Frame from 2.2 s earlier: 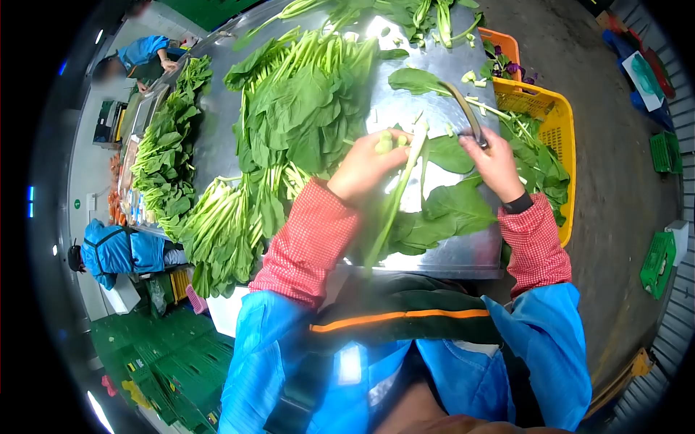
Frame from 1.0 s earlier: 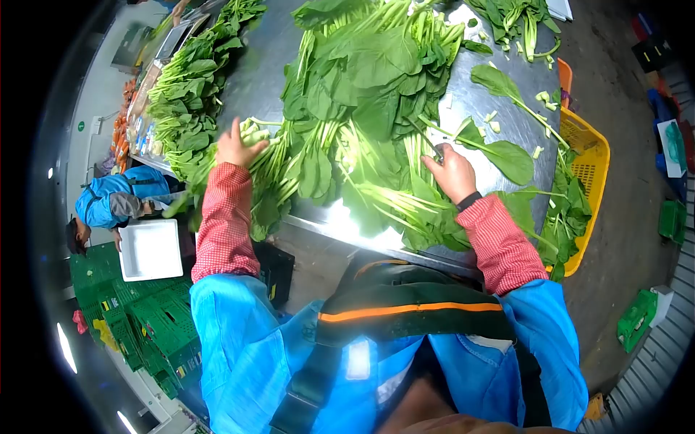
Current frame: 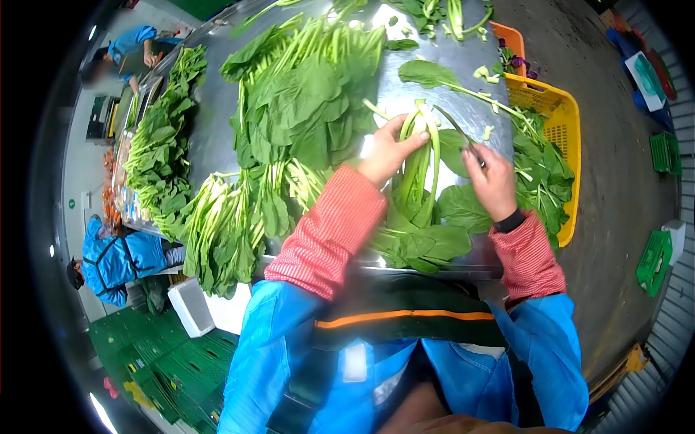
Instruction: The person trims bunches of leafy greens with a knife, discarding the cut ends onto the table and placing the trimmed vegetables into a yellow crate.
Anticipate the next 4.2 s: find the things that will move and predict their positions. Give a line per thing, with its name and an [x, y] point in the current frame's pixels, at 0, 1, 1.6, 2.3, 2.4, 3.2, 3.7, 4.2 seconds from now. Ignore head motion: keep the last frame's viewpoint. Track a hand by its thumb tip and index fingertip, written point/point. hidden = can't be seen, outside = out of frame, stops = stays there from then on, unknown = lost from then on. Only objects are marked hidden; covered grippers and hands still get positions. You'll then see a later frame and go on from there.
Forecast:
curved knife: [460, 131] [530, 108] [386, 193] [439, 167] [438, 162] [479, 121] [377, 194] [414, 157]
bunch of leafy greens: [416, 174] [348, 143] [291, 251] [391, 207] [403, 204] [321, 205] [283, 246] [373, 210]
left hand: [427, 135]/[421, 119] [238, 78]/[270, 72] [299, 202]/[302, 202] [415, 183]/[413, 170] [424, 186]/[422, 172] [307, 164]/[308, 147] [293, 213]/[293, 202] [387, 180]/[380, 159]
right hand: [464, 157]/[467, 150] [519, 117]/[540, 98] [389, 205]/[391, 196] [435, 170]/[438, 163] [436, 167]/[441, 161] [462, 128]/[474, 116] [371, 209]/[374, 201] [417, 165]/[421, 157]

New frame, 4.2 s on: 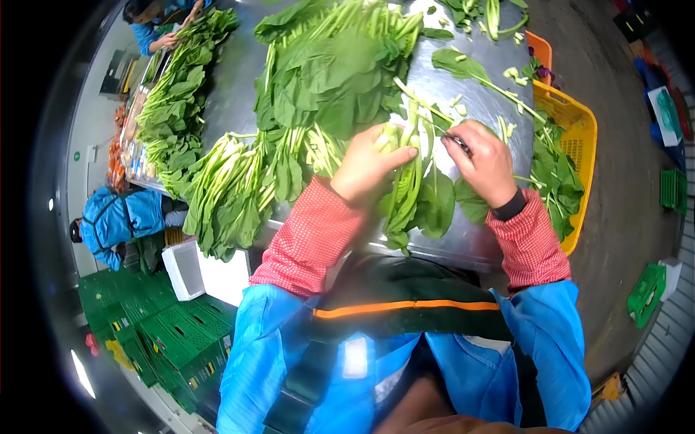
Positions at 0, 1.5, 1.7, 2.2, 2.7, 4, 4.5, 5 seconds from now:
curved knife: [446, 135] [409, 86] [406, 77] [350, 155] hidden [447, 116] [469, 131] [509, 144]
bunch of leafy greens: [400, 179] [382, 186] [298, 186] [170, 179] [188, 182] hidden hidden hidden
bunch of leafy greens: hidden hidden hidden [318, 179] [330, 177] [429, 173] [461, 170] [469, 177]
left hand: [419, 151]/[412, 132] [411, 157]/[409, 112] [324, 161]/[324, 123] [205, 147]/[187, 129] [299, 155]/[279, 141] [372, 179]/[366, 164] [412, 147]/[409, 139] [482, 143]/[482, 132]
right hand: [449, 142]/[452, 136] [394, 126]/[404, 129] [393, 113]/[399, 116] [352, 178]/[359, 177] [340, 162]/[362, 142] [449, 144]/[456, 141] [464, 164]/[466, 158] [512, 149]/[515, 145]

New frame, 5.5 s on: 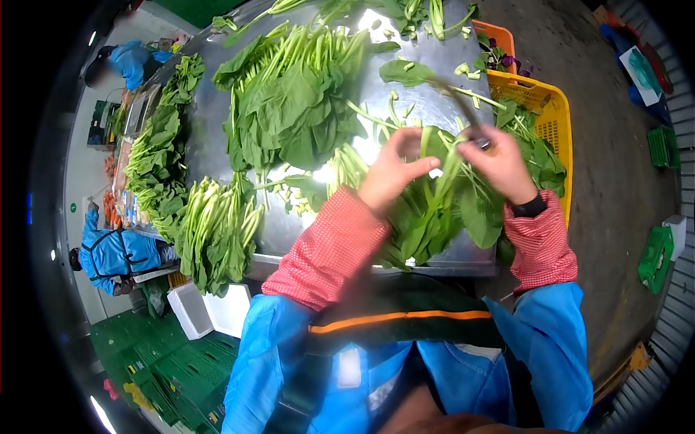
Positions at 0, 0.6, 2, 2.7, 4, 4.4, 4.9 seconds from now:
curved knife: [465, 111] [376, 156] [446, 103] [347, 141] [363, 112] [349, 136] [325, 159]
bunch of leafy greens: [421, 195] [333, 223] [349, 206] [320, 226] [344, 202] [239, 218] [203, 232]
left hand: [432, 159]/[419, 129] [294, 137]/[304, 139] [316, 126]/[341, 128] [313, 188]/[310, 176] [358, 175]/[346, 135] [213, 180]/[210, 159] [213, 200]/[187, 186]
right hand: [461, 148]/[459, 136] [376, 172]/[387, 162] [439, 132]/[445, 132] [349, 169]/[355, 165] [364, 155]/[372, 150] [352, 161]/[360, 159] [332, 177]/[342, 173]

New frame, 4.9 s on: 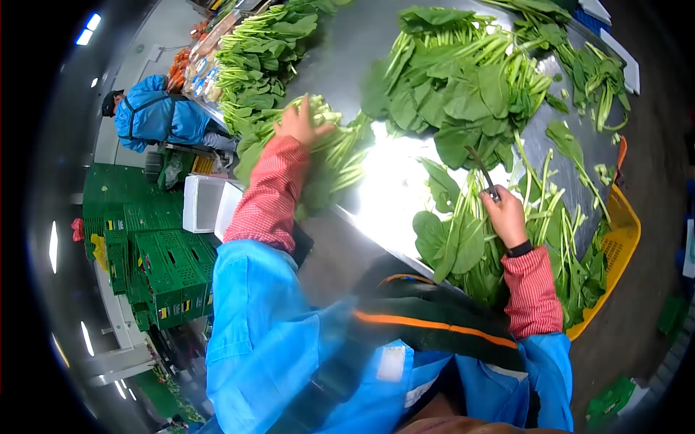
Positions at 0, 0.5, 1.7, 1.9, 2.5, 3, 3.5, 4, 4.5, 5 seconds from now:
curved knife: [484, 174] [483, 187] [561, 198] [573, 214] [494, 193] [545, 208] [551, 190] [492, 188] [530, 191] [565, 218]
bunch of leafy greens: [456, 233] [456, 233] [507, 243] [475, 234] [442, 234] [481, 231] [488, 230] [438, 222] [470, 234] [495, 247]
left hand: [328, 127]/[306, 94] [387, 140]/[380, 120] [553, 210]/[550, 208] [526, 205]/[522, 203] [471, 200]/[465, 201] [523, 214]/[524, 199] [526, 209]/[526, 190] [439, 134]/[456, 143] [519, 208]/[519, 194] [543, 222]/[541, 207]
right hand: [484, 194]/[490, 196] [475, 191]/[488, 191] [551, 231]/[551, 219] [567, 220]/[574, 212] [494, 214]/[502, 210] [551, 218]/[558, 218] [547, 213]/[551, 205] [488, 200]/[499, 203] [519, 219]/[520, 213] [562, 221]/[565, 218]

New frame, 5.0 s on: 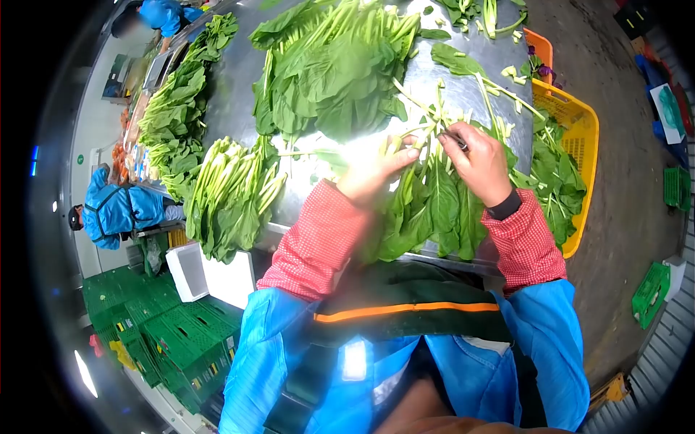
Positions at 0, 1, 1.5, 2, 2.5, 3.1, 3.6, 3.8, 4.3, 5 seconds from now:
curved knife: [447, 133] [443, 78] [353, 168] hidden hidden [496, 116] [386, 54] [397, 68] [467, 66] [441, 131]
bunch of leafy greens: [393, 197] [345, 170] [199, 149] [227, 186] [219, 190] stops
bunch of leafy greens: hidden hidden hidden hidden hidden [346, 68] [344, 59] [344, 62] [396, 131] [410, 165]
leafy green with pale stalks: hidden hidden hidden hidden hidden hidden hidden [336, 62] [373, 135] [374, 124]
heap of loose leaves: [469, 201] [469, 201] [469, 201] [469, 201] [465, 168] [558, 171] stops
left hand: [419, 150]/[419, 137] [345, 138]/[349, 124] [188, 119]/[179, 113] [215, 153]/[202, 146] [279, 175]/[261, 151] [373, 149]/[347, 112] [340, 90]/[331, 79] [344, 114]/[338, 104] [342, 177]/[332, 164] [403, 117]/[410, 123]
right hand: [444, 138]/[450, 134] [435, 119]/[446, 100] [352, 178]/[356, 161] [316, 177]/[318, 168] [437, 180]/[439, 174] [493, 127]/[503, 119] [374, 76]/[382, 77] [386, 100]/[385, 102] [455, 82]/[458, 90] [435, 167]/[433, 156]

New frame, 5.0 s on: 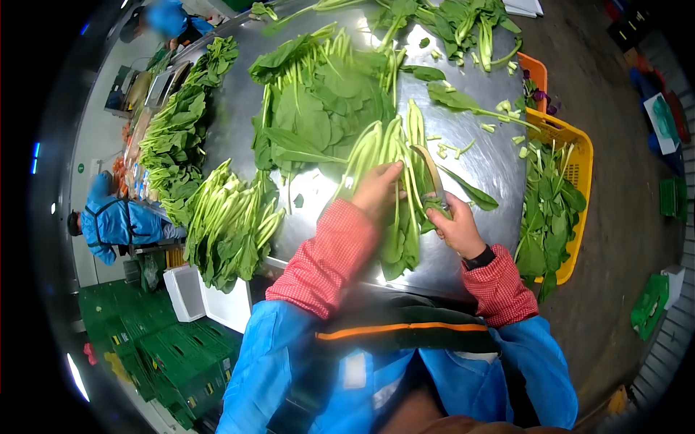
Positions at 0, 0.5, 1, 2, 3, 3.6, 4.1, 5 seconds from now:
curved knife: [434, 177] [490, 169] [479, 147] [423, 125] [494, 169] [440, 175] [392, 152] [457, 168]
bunch of leafy greens: [404, 212] [427, 220] [429, 227] [375, 230] [437, 235] [432, 253] [346, 248] [379, 223]
leafy green with pale stalks: [367, 161] [367, 161] [367, 161] [367, 161] [367, 161] [367, 161] [367, 161] [427, 211]
left hand: [398, 162]/[405, 166] [441, 183]/[439, 167] [445, 202]/[446, 185] [375, 172]/[378, 172] [461, 218]/[450, 191] [442, 225]/[443, 192] [350, 195]/[352, 192] [412, 170]/[412, 156]
right hand: [428, 213]/[426, 201] [494, 187]/[496, 178] [471, 178]/[471, 172] [421, 152]/[428, 148] [485, 198]/[486, 189] [445, 213]/[448, 200] [385, 174]/[408, 170] [439, 211]/[442, 183]

